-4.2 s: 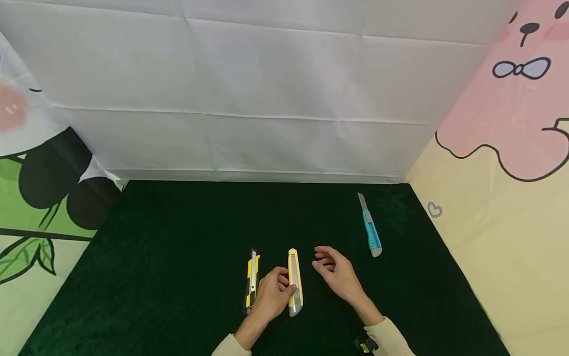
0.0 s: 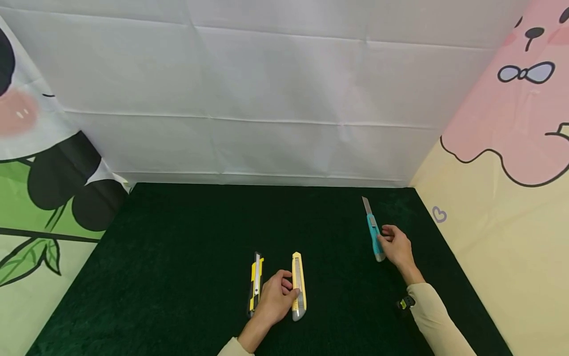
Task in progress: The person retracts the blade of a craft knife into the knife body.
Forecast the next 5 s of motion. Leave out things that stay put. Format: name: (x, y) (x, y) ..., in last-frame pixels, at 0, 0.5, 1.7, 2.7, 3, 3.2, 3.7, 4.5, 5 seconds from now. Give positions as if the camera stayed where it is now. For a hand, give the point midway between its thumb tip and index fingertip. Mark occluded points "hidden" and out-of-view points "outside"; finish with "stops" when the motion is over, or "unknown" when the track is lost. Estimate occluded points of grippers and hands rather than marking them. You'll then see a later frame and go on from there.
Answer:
teal craft knife: (375, 237) (375, 237) (379, 239) (344, 220) (341, 220) (341, 220) (345, 215) (362, 237) (356, 239)
left hand: (289, 281) (289, 281) (288, 282) (282, 273) (282, 272) (282, 272) (283, 264) (294, 262) (299, 259)
right hand: (372, 230) (370, 233) (373, 235) (364, 231) (362, 230) (362, 231) (360, 231) (361, 239) (358, 242)

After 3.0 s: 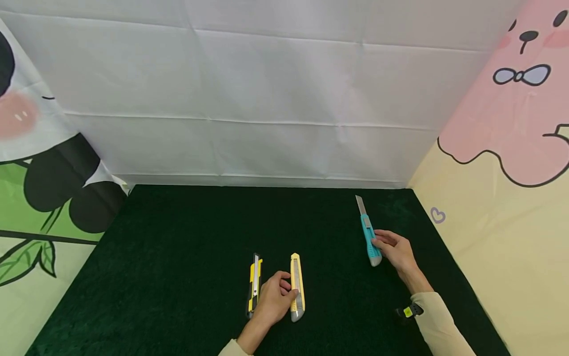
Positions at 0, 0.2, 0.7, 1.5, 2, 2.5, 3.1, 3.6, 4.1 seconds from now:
teal craft knife: (370, 239) (370, 241) (368, 242) (369, 249) (365, 253) (361, 255) (356, 260) (349, 266) (344, 270)
left hand: (287, 282) (287, 282) (288, 273) (300, 271) (305, 268) (314, 265) (321, 265) (325, 265) (329, 265)
right hand: (366, 235) (365, 235) (364, 236) (366, 244) (363, 247) (359, 249) (353, 254) (347, 259) (341, 263)

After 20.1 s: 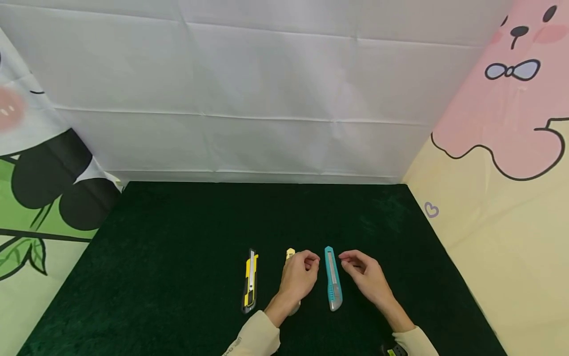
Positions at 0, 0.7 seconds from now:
left hand: (311, 260) (293, 257)

